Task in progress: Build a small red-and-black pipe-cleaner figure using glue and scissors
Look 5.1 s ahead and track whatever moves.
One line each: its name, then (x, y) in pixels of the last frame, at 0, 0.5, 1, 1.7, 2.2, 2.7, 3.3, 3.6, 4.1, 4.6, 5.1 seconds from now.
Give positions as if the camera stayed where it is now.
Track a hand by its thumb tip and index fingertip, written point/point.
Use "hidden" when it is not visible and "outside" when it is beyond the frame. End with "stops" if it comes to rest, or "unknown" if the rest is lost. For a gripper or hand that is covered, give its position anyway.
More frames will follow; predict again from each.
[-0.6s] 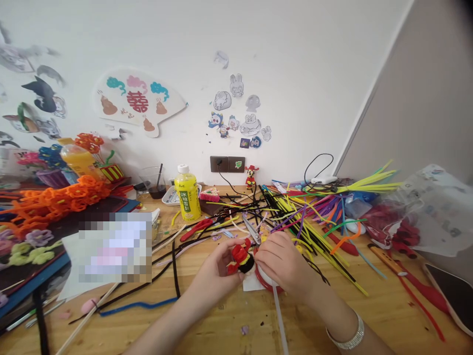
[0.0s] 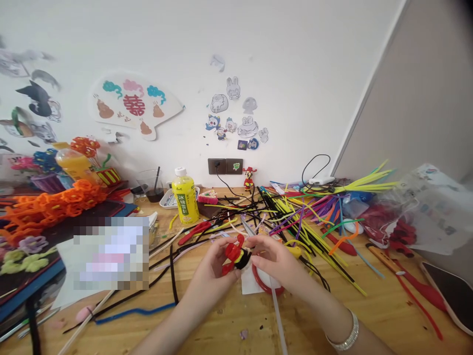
red-and-black pipe-cleaner figure: (236, 254) (236, 256) (237, 259) (238, 260) (239, 264) (240, 265) (239, 263) stops
left hand: (244, 271)/(237, 243) (246, 268)/(236, 243) (244, 272)/(238, 247) (247, 271)/(238, 249) (240, 272)/(242, 254) (239, 274)/(245, 253) (237, 272)/(243, 249) (237, 272)/(242, 249) (237, 273)/(246, 250) (238, 270)/(243, 248) (240, 270)/(243, 247)
right hand: (249, 258)/(247, 243) (247, 258)/(243, 249) (248, 258)/(243, 250) (251, 258)/(245, 251) (251, 266)/(249, 254) (252, 266)/(251, 257) (250, 265)/(246, 253) (250, 264)/(246, 254) (251, 265)/(249, 256) (251, 264)/(247, 253) (250, 264)/(246, 252)

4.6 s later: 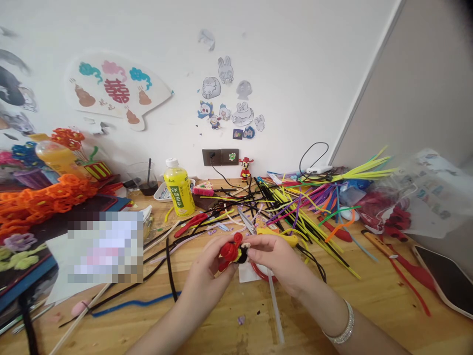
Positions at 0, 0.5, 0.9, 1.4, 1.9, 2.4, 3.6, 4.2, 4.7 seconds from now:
left hand: (233, 261)/(238, 239) (235, 261)/(237, 238) (235, 260)/(236, 239) (236, 262)/(236, 238) (230, 267)/(243, 247) (234, 269)/(245, 248) (240, 265)/(233, 238) (244, 266)/(236, 240) (248, 270)/(237, 237)
right hand: (245, 255)/(242, 244) (245, 254)/(241, 243) (245, 253)/(241, 245) (245, 253)/(242, 245) (249, 256)/(242, 248) (256, 257)/(248, 244) (248, 256)/(241, 249) (246, 257)/(239, 244) (248, 253)/(243, 253)

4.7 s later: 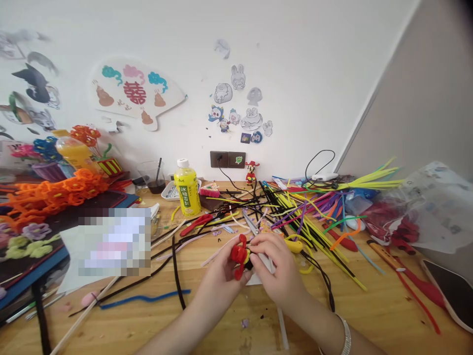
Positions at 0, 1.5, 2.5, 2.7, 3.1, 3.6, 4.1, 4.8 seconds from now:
red-and-black pipe-cleaner figure: (242, 255) (240, 251) (234, 249) (234, 249) (233, 249) (236, 251) (227, 244) (227, 246)
left hand: (255, 272)/(244, 239) (247, 264)/(240, 236) (233, 246)/(236, 239) (235, 248)/(234, 240) (237, 247)/(234, 239) (238, 246)/(235, 241) (232, 237)/(223, 238) (231, 236)/(224, 239)
right hand: (254, 255)/(250, 255) (293, 219)/(289, 233) (256, 253)/(251, 253) (251, 261)/(246, 255) (245, 263)/(243, 251) (248, 259)/(248, 242) (284, 213)/(276, 207) (269, 202)/(269, 197)

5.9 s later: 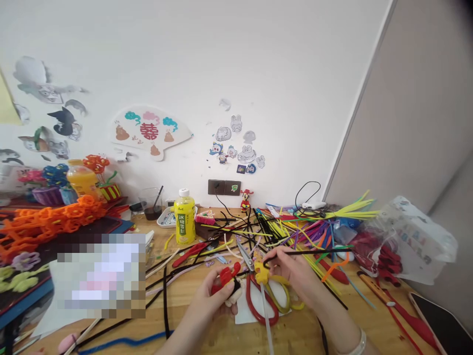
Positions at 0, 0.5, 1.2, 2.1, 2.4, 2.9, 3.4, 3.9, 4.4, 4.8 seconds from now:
red-and-black pipe-cleaner figure: (229, 281) (233, 285) (255, 336) (252, 322) (244, 291) (239, 283) (237, 282) (240, 282) (243, 283) (246, 285)
black pipe cleaner: (299, 252) (259, 302) (253, 299) (248, 296) (278, 293) (256, 293) (257, 293) (261, 287) (265, 283) (266, 284)
left hand: (235, 282)/(231, 270) (232, 296)/(236, 270) outside/(265, 332) (253, 349)/(260, 316) (246, 299)/(249, 280) (242, 294)/(241, 270) (245, 296)/(240, 271) (246, 297)/(241, 269) (244, 301)/(242, 270) (243, 305)/(242, 271)
right hand: (277, 251)/(269, 258) (246, 300)/(266, 326) (243, 279)/(246, 293) (249, 288)/(242, 288) (279, 254)/(275, 260) (258, 294)/(255, 299) (257, 292)/(258, 300) (255, 289)/(254, 293) (258, 287)/(257, 290) (254, 292)/(253, 282)

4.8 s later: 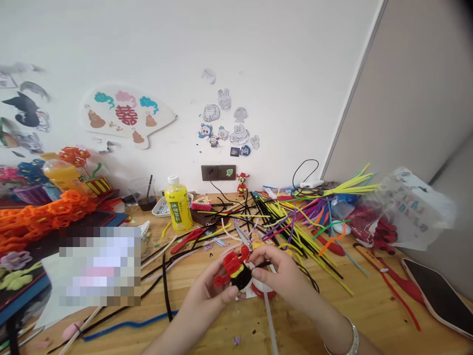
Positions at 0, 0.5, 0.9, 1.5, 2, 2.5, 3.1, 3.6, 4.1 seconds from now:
red-and-black pipe-cleaner figure: (236, 270) (237, 268) (236, 266) (235, 263) (240, 268) (227, 256) (220, 274) stops
black pipe cleaner: (262, 264) (262, 264) (262, 263) (260, 261) (263, 266) (262, 260) (241, 273) (239, 240) (233, 232)
yellow hot glue gun: (260, 247) (260, 247) (260, 247) (260, 247) (260, 247) (260, 247) (260, 247) (265, 248) (271, 240)
left hand: (238, 287)/(238, 253) (240, 284)/(241, 250) (239, 280)/(240, 251) (239, 275)/(235, 248) (239, 282)/(240, 252) (228, 267)/(226, 246) (236, 280)/(236, 293) (220, 258)/(214, 277) (215, 254)/(216, 267)
right hand: (250, 272)/(250, 263) (250, 270)/(249, 266) (251, 267)/(247, 265) (254, 264)/(251, 267) (257, 271)/(254, 275) (258, 260)/(256, 266) (247, 267)/(246, 275) (273, 272)/(262, 256) (259, 265)/(257, 260)

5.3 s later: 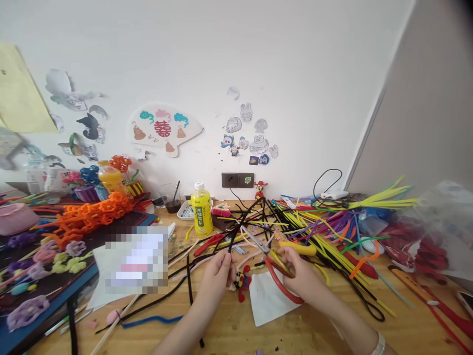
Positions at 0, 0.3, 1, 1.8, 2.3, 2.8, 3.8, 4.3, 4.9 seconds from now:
red-and-black pipe-cleaner figure: (240, 281) (240, 281) (240, 281) (240, 281) (240, 281) (242, 269) (236, 261) (238, 264) (240, 265)
black pipe cleaner: (239, 225) (240, 232) (256, 244) (257, 245) hidden hidden hidden hidden hidden
scissors with red and yellow handles: (267, 252) (272, 264) (268, 272) (269, 275) (272, 266) stops
yellow hot glue gun: (293, 248) (293, 248) (293, 248) (293, 248) (293, 248) (291, 251) (288, 266) (282, 277) (282, 278)
left hand: (234, 251)/(235, 265) (229, 251)/(232, 262) (241, 261)/(242, 276) (246, 266)/(245, 281) (237, 263)/(234, 268) (244, 275)/(240, 271) (239, 255)/(226, 261) (242, 258)/(232, 262) (244, 261)/(238, 261)
right hand: (289, 279)/(278, 256) (278, 275)/(275, 262) (273, 297)/(268, 267) (268, 296)/(266, 269) (277, 277)/(274, 262) (311, 257)/(292, 239) (286, 269)/(287, 274) (285, 280)/(283, 284) (282, 278)/(286, 285)

